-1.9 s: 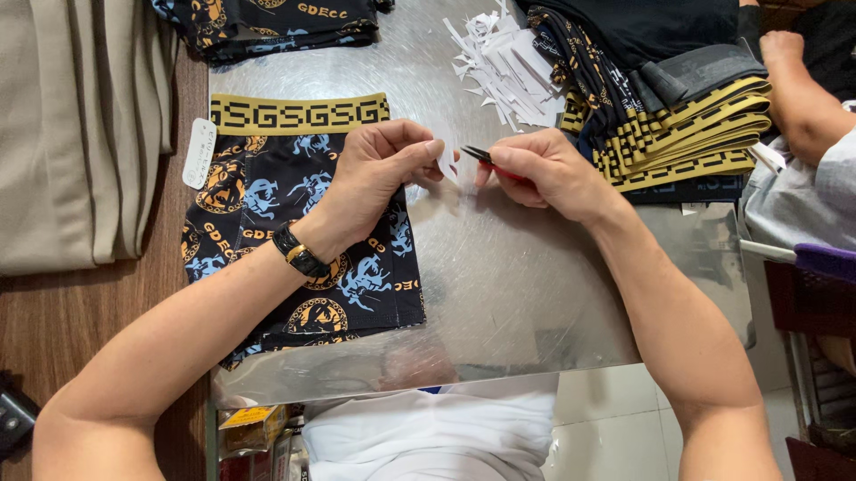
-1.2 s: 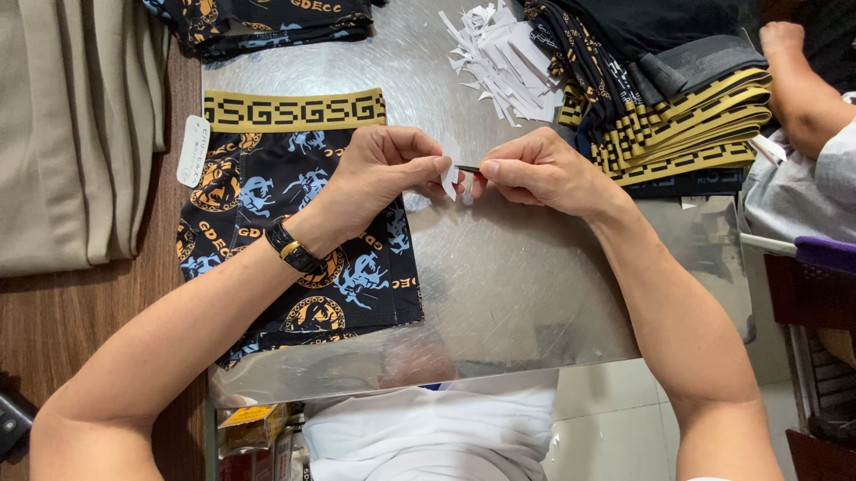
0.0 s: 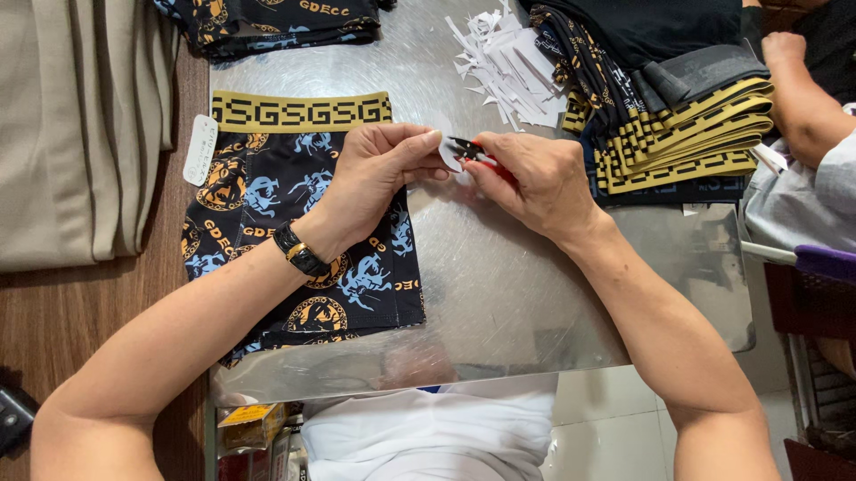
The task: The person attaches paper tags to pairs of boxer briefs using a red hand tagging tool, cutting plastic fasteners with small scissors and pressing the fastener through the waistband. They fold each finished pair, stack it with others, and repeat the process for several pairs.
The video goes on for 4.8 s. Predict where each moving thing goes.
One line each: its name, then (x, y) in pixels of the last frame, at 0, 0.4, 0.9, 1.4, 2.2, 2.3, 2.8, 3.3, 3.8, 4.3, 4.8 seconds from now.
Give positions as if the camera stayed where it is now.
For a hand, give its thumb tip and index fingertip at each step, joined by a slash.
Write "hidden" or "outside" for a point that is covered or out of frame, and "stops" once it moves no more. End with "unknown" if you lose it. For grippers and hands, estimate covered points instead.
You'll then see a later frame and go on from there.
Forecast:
red thread snips: (490, 160) (493, 140) (468, 150) (467, 152) (473, 168) (472, 168) (521, 130) (530, 121) stops
notched white paper tag: (451, 156) (448, 157) (450, 156) (451, 157) (441, 178) (441, 179) (448, 172) (460, 166) (458, 171) (451, 167) (458, 175)
left hand: (426, 136)/(442, 141) (430, 137)/(443, 145) (434, 142)/(443, 146) (435, 144)/(444, 147) (439, 160)/(440, 169) (440, 160)/(440, 169) (440, 153)/(445, 162) (444, 160)/(457, 160) (445, 157)/(458, 155) (446, 160)/(450, 156) (457, 178)/(457, 173)
right hand: (465, 164)/(478, 140) (484, 143)/(481, 141) (479, 150)/(464, 173) (478, 152)/(466, 178) (482, 165)/(470, 192) (482, 165)/(469, 193) (499, 133)/(496, 130) (469, 154)/(469, 148) (470, 160)/(466, 160) (498, 121)/(507, 120) (462, 167)/(467, 172)

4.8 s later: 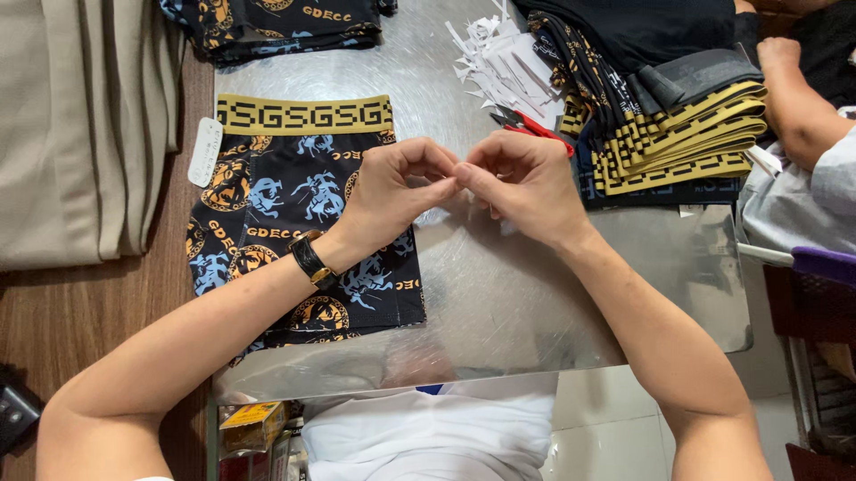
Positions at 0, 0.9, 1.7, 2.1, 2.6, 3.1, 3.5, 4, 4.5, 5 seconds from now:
dragon-print boxer briefs with gold waistband: (308, 224) (308, 224) (308, 224) (308, 224) (305, 220) (310, 217) (300, 225) (290, 244) outside outside
notched white paper tag: (459, 176) (462, 166) (461, 155) (433, 126) (393, 128) (397, 105) (406, 100) (426, 90) outside outside
left hand: (457, 180)/(458, 175) (447, 162)/(445, 142) (422, 125)/(418, 123) (375, 138)/(362, 139) (376, 140)/(362, 133) (363, 156)/(350, 129) (351, 130)/(358, 98) (190, 118)/(188, 101) outside outside
right hand: (462, 169)/(467, 173) (479, 158)/(474, 165) (479, 150)/(474, 148) (454, 118)/(448, 119) (399, 108)/(400, 113) (392, 115)/(394, 88) (386, 114)/(385, 99) (398, 103)/(411, 42) outside outside

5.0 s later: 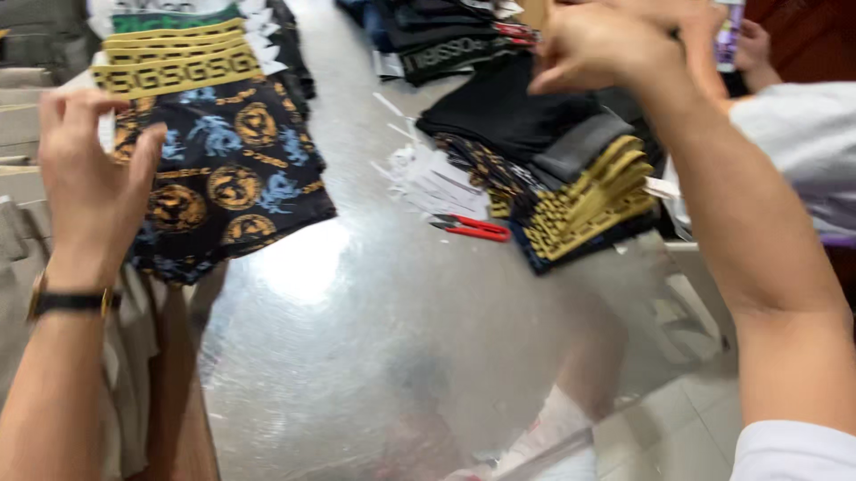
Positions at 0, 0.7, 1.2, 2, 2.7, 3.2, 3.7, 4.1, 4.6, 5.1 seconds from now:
black boxer briefs with gray waistband: (532, 120) (517, 111) (520, 290) (399, 363) (406, 374) (441, 441) (344, 391) (326, 357) (329, 376) (329, 376)
left hand: (149, 141)/(116, 122) (315, 269)/(301, 251) (508, 203)/(495, 181) (339, 388)/(312, 402) (339, 423)/(337, 429) outside (230, 321)/(234, 293) (237, 266)/(235, 241) (291, 319)/(292, 272) (376, 296)/(377, 271)
right hand: (533, 94)/(550, 80) (591, 85)/(600, 86) (527, 224)/(572, 166) (497, 261)/(513, 234) (487, 282)/(487, 268) (599, 366)/(615, 337) (379, 271)/(370, 246) (443, 171)/(452, 165) (445, 175)/(445, 176) (399, 280)/(391, 271)

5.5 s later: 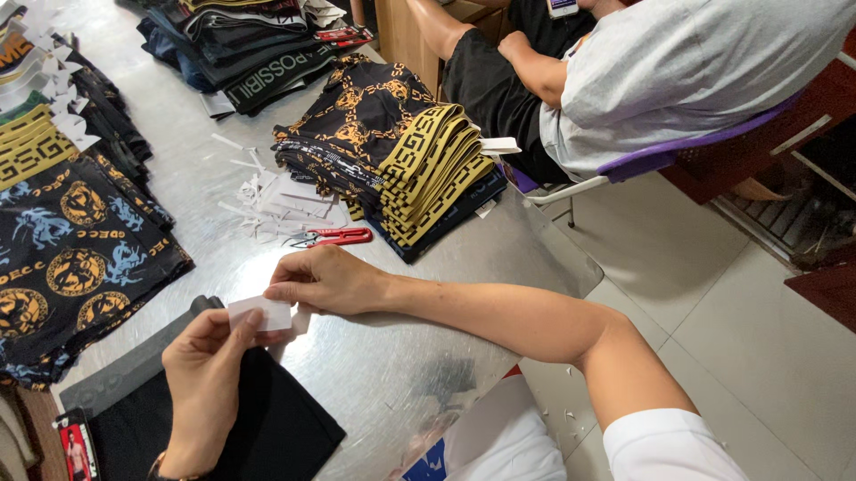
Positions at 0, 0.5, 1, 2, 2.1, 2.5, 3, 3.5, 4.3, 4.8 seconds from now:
rectangular white paper slip: (261, 314) (257, 311) (265, 308) (269, 304) (275, 290) (273, 283) (270, 306) (271, 324) (264, 306) (267, 321)
left hand: (254, 320)/(258, 315) (249, 328)/(252, 308) (245, 325)/(252, 306) (248, 311)/(252, 304) (251, 307)/(263, 314) (248, 291)/(264, 289) (249, 319)/(256, 309) (261, 328)/(261, 315) (241, 325)/(246, 319) (253, 330)/(256, 318)
right hand: (273, 297)/(276, 296) (273, 300)/(262, 294) (288, 292)/(271, 293) (282, 290)/(278, 289) (291, 274)/(288, 278) (284, 270)/(280, 271) (280, 294)/(276, 291) (274, 316)/(268, 310) (289, 282)/(288, 273) (277, 314)/(270, 305)

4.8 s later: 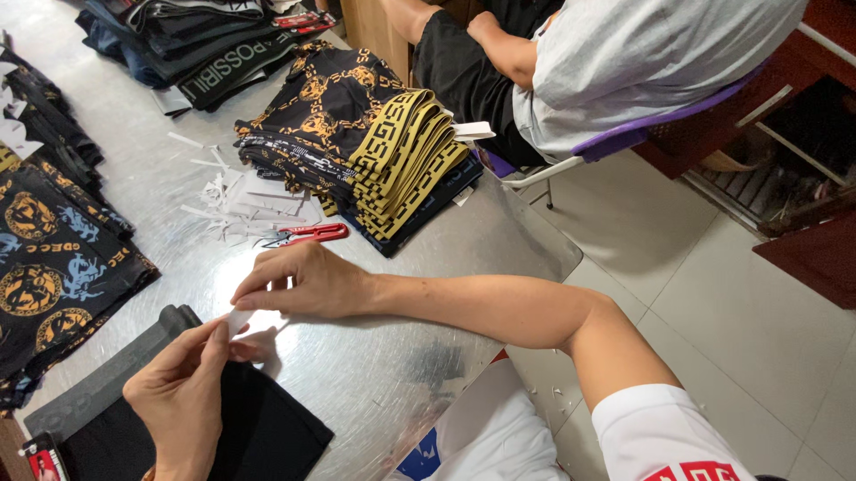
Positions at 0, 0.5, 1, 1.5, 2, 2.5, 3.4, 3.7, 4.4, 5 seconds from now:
red thread snips: (308, 234) (308, 234) (292, 238) (247, 275) (252, 275) (295, 307) (445, 420) (272, 270) (254, 270) (252, 252)
rectangular white paper slip: (237, 319) (245, 318) (224, 312) (228, 316) (211, 314) (216, 317) (234, 306) (235, 311) (250, 320) (249, 303)
left hand: (223, 330)/(226, 318) (240, 328)/(233, 302) (219, 321)/(220, 308) (223, 326)/(221, 311) (208, 322)/(205, 316) (214, 322)/(216, 315) (238, 316)/(236, 304) (231, 322)/(233, 309) (244, 331)/(248, 322) (242, 306)/(240, 292)
right hand: (246, 312)/(239, 303) (255, 318)/(250, 309) (307, 254)/(327, 225) (257, 271)/(256, 284) (250, 270)/(238, 292) unknown

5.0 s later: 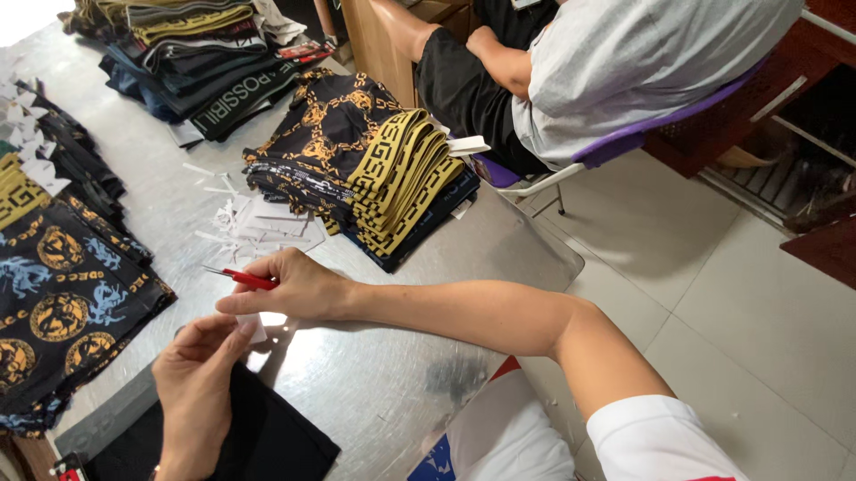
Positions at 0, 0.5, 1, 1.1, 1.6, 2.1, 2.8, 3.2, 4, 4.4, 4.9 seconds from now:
red thread snips: (247, 278) (253, 280) (254, 273) (254, 272) (237, 256) (236, 276) (256, 292) (252, 281) (246, 283) stops
rectangular white paper slip: (250, 326) (260, 329) (259, 326) (259, 325) (219, 313) (208, 312) (195, 301) (182, 280) (198, 279) stops
left hand: (244, 329)/(242, 315) (256, 341)/(256, 328) (254, 338)/(254, 325) (253, 338)/(254, 325) (224, 330)/(223, 320) (214, 328)/(213, 321) (205, 317)/(207, 314) (190, 295)/(194, 293) (206, 294)/(208, 289) stops
right hand: (228, 310)/(240, 314) (230, 307)/(252, 316) (230, 305)/(249, 313) (230, 303)/(249, 312) (239, 262)/(235, 283) (241, 286)/(237, 289) (264, 297)/(250, 299) (260, 289)/(253, 294) stops

